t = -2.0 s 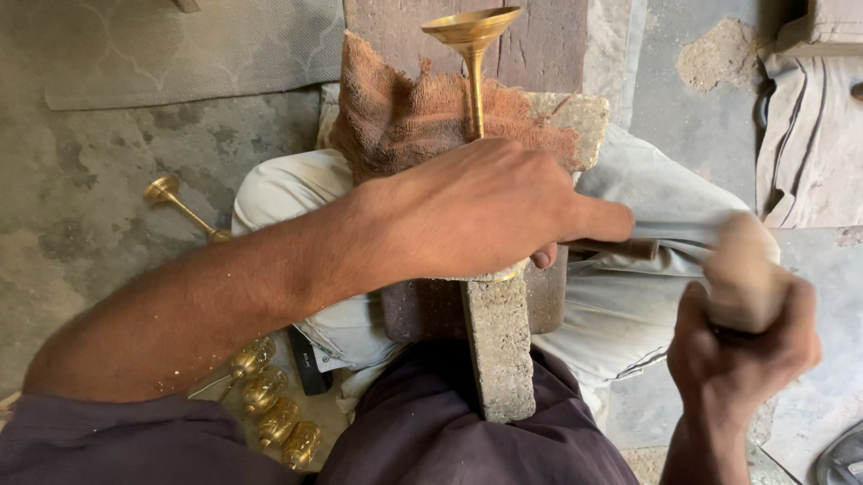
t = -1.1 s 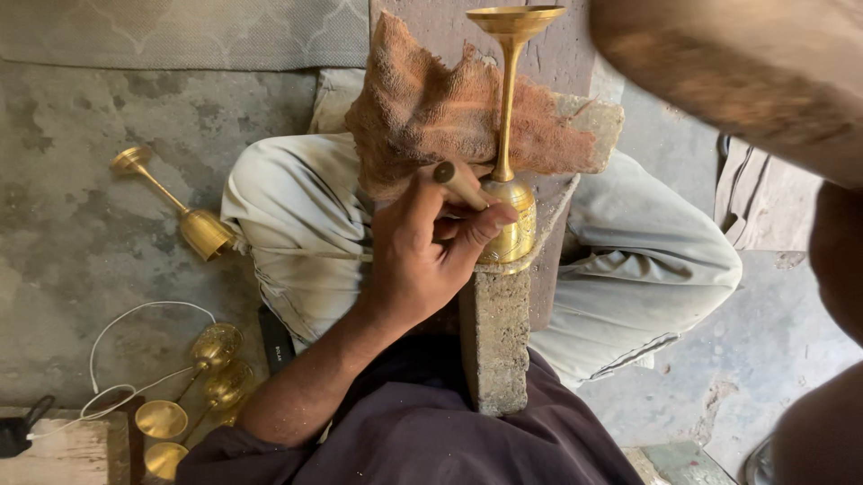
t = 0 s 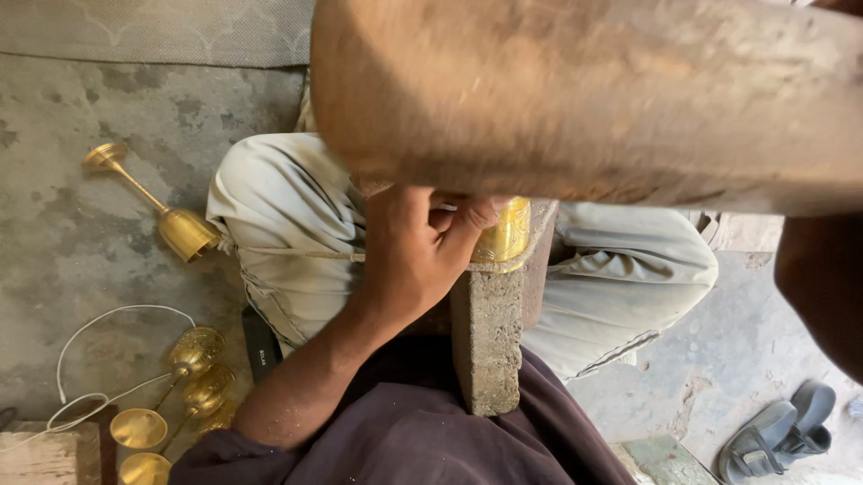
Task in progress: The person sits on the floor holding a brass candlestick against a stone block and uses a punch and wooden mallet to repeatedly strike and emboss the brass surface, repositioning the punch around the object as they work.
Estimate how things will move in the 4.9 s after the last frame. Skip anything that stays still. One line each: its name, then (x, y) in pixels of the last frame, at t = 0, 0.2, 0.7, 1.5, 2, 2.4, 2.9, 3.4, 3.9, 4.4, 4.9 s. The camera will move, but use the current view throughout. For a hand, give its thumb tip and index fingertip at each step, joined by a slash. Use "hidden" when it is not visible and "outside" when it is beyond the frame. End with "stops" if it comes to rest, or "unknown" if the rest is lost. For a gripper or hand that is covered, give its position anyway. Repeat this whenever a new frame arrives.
wooden mallet stick: (620, 101) (632, 70) (637, 77) (812, 102) (739, 144) (696, 185) (816, 116) (663, 160) (658, 164) (697, 115) (636, 164)
metal engraving punch: (474, 165) (475, 161) (476, 173) (537, 203) (582, 191) (589, 219) (622, 196) (594, 201) (596, 192) (598, 183) hidden
long-stemmed brass goblet: (502, 222) (500, 172) (513, 170) (549, 175) (588, 217) (572, 123) (583, 146) (575, 235) (580, 92) (562, 133) (563, 90)
left hand: (499, 200)/(481, 184) (512, 194)/(483, 186) (519, 204)/(493, 193) (573, 227)/(544, 206) (606, 228)/(581, 195) (607, 236)/(591, 206) (622, 241)/(623, 186) (596, 234)/(586, 204) (608, 226)/(618, 187) (596, 221)/(587, 188) (596, 217)/(599, 178)
right hand: (723, 132)/(724, 90) (717, 125)/(715, 80) (765, 126)/(754, 68) (769, 182)/(817, 85) (798, 172)/(829, 103) (771, 215)/(808, 166) (738, 215)/(783, 208) (723, 206)/(738, 159) (734, 181)/(744, 143) (733, 184)/(746, 146) (720, 198)/(723, 150)

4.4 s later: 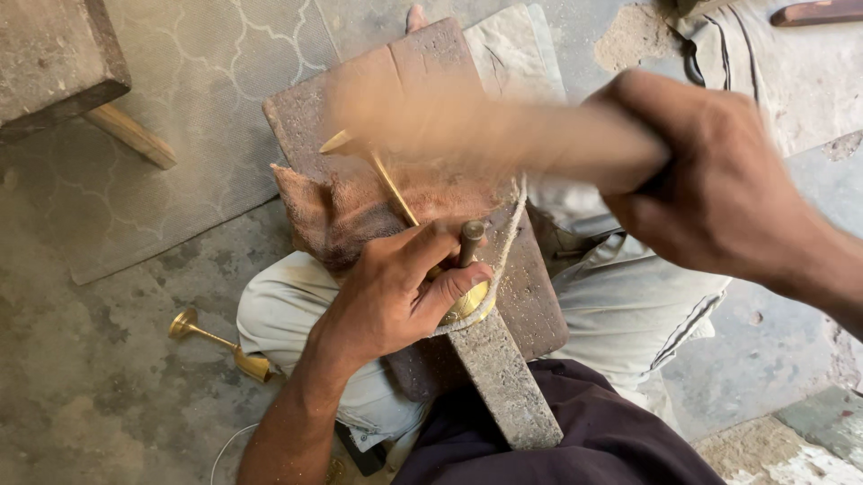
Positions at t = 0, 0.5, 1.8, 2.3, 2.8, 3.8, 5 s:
wooden mallet stick: (539, 135) (507, 204) (556, 95) (455, 186) (451, 172) (425, 112) (433, 180)
metal engraving punch: (469, 245) hidden (421, 252) (412, 252) (407, 248) (393, 245) (397, 246)
long-stemmed brass goblet: (411, 220) (390, 189) (401, 222) (432, 283) (426, 281) (377, 217) (423, 278)
left hand: (482, 281)/(462, 253) (477, 280)/(468, 240) (455, 276)/(432, 247) (437, 270)/(415, 254) (433, 274)/(419, 246) (421, 272)/(407, 242) (419, 271)/(416, 248)
right hand: (614, 180)/(600, 143) (606, 200)/(581, 156) (566, 198)/(568, 158) (563, 177)/(534, 120) (561, 163)/(533, 118) (531, 165)/(505, 119) (558, 163)/(534, 137)

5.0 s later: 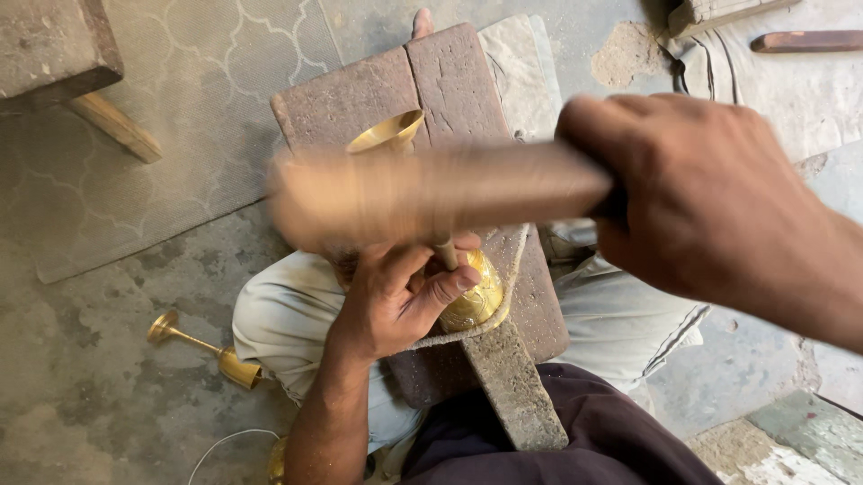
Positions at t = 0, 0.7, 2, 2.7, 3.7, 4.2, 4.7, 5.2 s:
wooden mallet stick: (485, 189) (522, 140) (579, 168) (753, 326) (753, 303) outside outside (727, 453)
metal engraving punch: (446, 253) (460, 229) (457, 233) (408, 361) (456, 375) (464, 378) (472, 381) hidden
long-stemmed brass goblet: (469, 286) (470, 282) (462, 298) (483, 335) (493, 314) (468, 261) (474, 286) (452, 234)
left hand: (471, 279)/(463, 256) (487, 260)/(464, 241) (473, 261)/(468, 225) (443, 361)/(429, 357) (506, 370)/(467, 356) (494, 341)/(474, 346) (517, 349)/(485, 350) (485, 342)/(470, 336)
right hand: (616, 177)/(593, 151) (617, 155)/(606, 119) (697, 188)/(685, 157) (704, 371)/(701, 358) (709, 341)/(723, 322) (655, 447)/(628, 422) outside/(628, 481) (669, 412)/(660, 375)

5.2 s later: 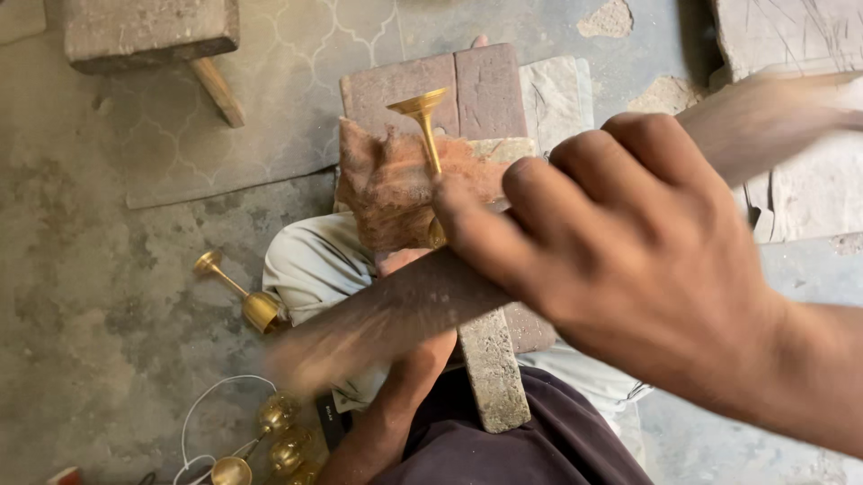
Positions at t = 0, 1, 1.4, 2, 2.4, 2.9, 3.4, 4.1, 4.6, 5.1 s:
wooden mallet stick: (539, 242) (589, 195) (496, 273) (524, 263) (608, 233) (610, 154) (493, 127) (485, 103) (464, 105) (530, 142)
metal engraving punch: hidden hidden hidden hidden hidden (400, 202) (419, 204) (403, 197) (402, 208) (418, 208)
long-stemmed brass goblet: (437, 175) (439, 179) (446, 197) (442, 188) (449, 200) (443, 195) (445, 216) (431, 181) (433, 184) (429, 155)
left hand: (448, 275)/(434, 262) (452, 276)/(432, 259) (461, 273)/(440, 257) (467, 274)/(444, 260) (478, 274)/(451, 260) (435, 216)/(408, 189) (446, 214)/(430, 204) (435, 206)/(420, 202) (439, 219)/(422, 218) (446, 231)/(424, 225)
right hand: (508, 215)/(493, 165) (511, 206)/(532, 193) (519, 233)/(497, 200) (548, 217)/(550, 199) (580, 221)/(582, 200) (691, 204)/(676, 132) (581, 108)/(524, 47) (561, 78)/(499, 36) (537, 104)/(499, 50) (610, 142)/(539, 51)

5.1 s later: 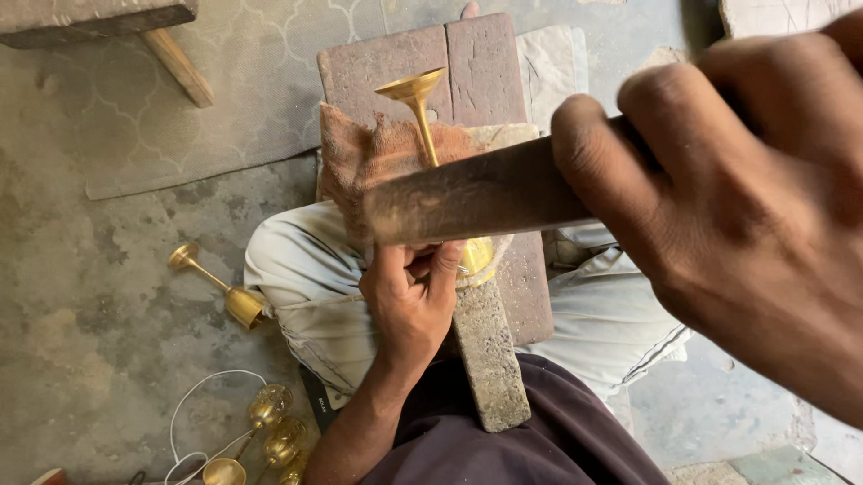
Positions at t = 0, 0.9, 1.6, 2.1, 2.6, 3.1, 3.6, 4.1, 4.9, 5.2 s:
wooden mallet stick: (566, 175) (630, 106) (700, 182) (699, 173) (657, 124) (588, 145) (521, 159) (470, 221) (642, 141) (647, 178)
metal engraving punch: (428, 225) (464, 226) (548, 207) (541, 194) (398, 217) (411, 229) (419, 230) hidden hidden hidden
long-stemmed brass goblet: (434, 162) (467, 202) (441, 165) (436, 164) (437, 197) (448, 224) (457, 233) (425, 154) (435, 163) (438, 176)
left hand: (456, 245)/(431, 238) (501, 234)/(475, 222) (516, 226)/(525, 207) (508, 222)/(522, 188) (445, 224)/(422, 225) (448, 233)/(432, 229) (448, 236)/(433, 230) (453, 253)/(431, 237) (450, 251)/(433, 238) (447, 245)/(421, 229)
right hand: (655, 177)/(584, 77) (729, 177)/(741, 79) (687, 253)/(694, 211) (690, 230)/(696, 192) (719, 164)/(722, 120) (564, 110)/(539, 90) (549, 129)/(522, 79) (579, 170)/(516, 113) (529, 128)/(540, 97) (627, 156)/(611, 101)

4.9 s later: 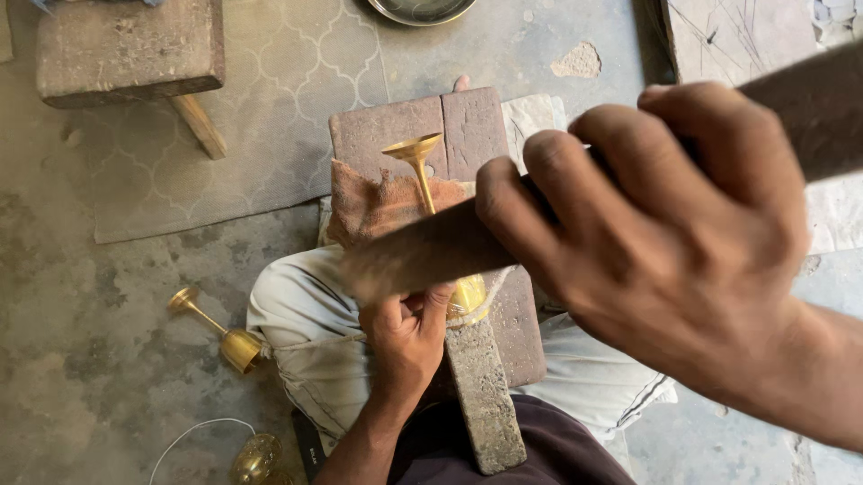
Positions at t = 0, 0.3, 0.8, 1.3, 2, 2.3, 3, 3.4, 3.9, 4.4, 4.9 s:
wooden mallet stick: (593, 195) (601, 223) (657, 273) (625, 271) (574, 200) (597, 199) (691, 188) (651, 316) (712, 396) (687, 284) (629, 259)
metal engraving punch: hidden hidden (467, 221) (515, 250) (445, 232) (459, 230) (481, 235) (516, 283) (507, 312) (455, 243) (467, 251)
long-stemmed brass goblet: (431, 212) (434, 223) (424, 197) (424, 187) (426, 207) (425, 211) (425, 210) (425, 207) (432, 231) (427, 220) (431, 230)
left hand: (445, 291)/(429, 279) (442, 285)/(419, 270) (473, 253)/(466, 213) (472, 247)/(513, 243) (464, 256)/(441, 237) (468, 262)/(458, 230) (482, 267)/(474, 234) (473, 282)/(500, 278) (470, 299)/(503, 300) (465, 278)/(451, 251) (473, 285)/(461, 253)
right hand: (509, 185)/(516, 163) (585, 206)/(568, 166) (647, 330)/(674, 289) (644, 306)/(666, 270) (644, 222)/(627, 170) (648, 227)/(634, 176) (625, 272)/(639, 216) (609, 330)/(638, 308) (624, 357)/(666, 343) (640, 314)/(668, 304) (658, 279)/(648, 231)

